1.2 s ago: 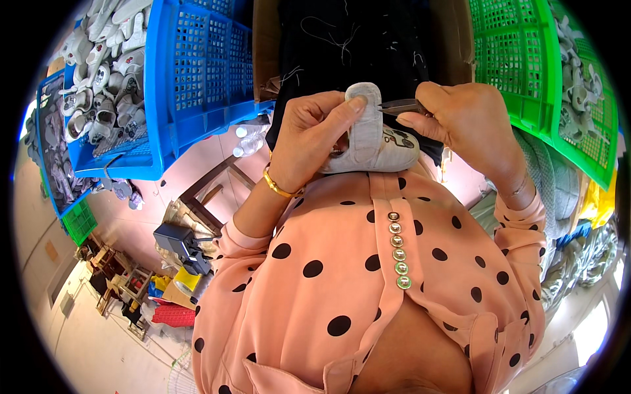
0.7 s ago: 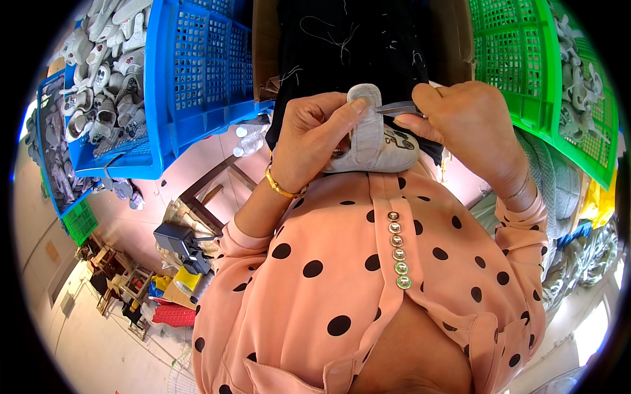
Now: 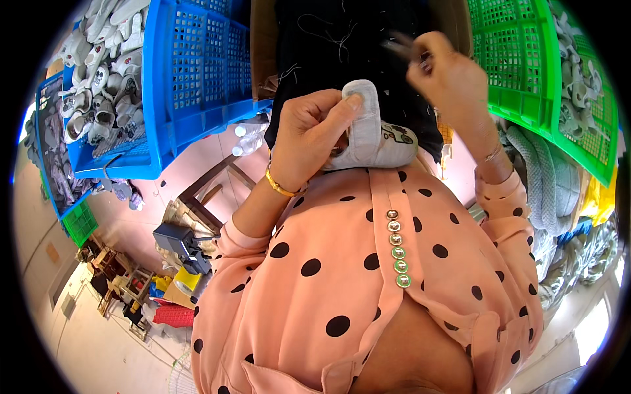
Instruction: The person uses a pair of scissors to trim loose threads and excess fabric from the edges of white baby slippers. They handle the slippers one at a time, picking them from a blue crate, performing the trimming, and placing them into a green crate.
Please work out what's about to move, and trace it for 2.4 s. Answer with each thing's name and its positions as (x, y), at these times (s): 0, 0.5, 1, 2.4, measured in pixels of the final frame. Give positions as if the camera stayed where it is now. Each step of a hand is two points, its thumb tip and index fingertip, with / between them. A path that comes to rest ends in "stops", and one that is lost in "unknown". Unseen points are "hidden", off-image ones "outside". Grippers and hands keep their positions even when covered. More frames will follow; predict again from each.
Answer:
metal thread-snipping scissors: (408, 50) (405, 99) stops
right hand: (405, 69)/(419, 56) (406, 115)/(432, 97) (408, 115)/(432, 98) (399, 112)/(428, 103)

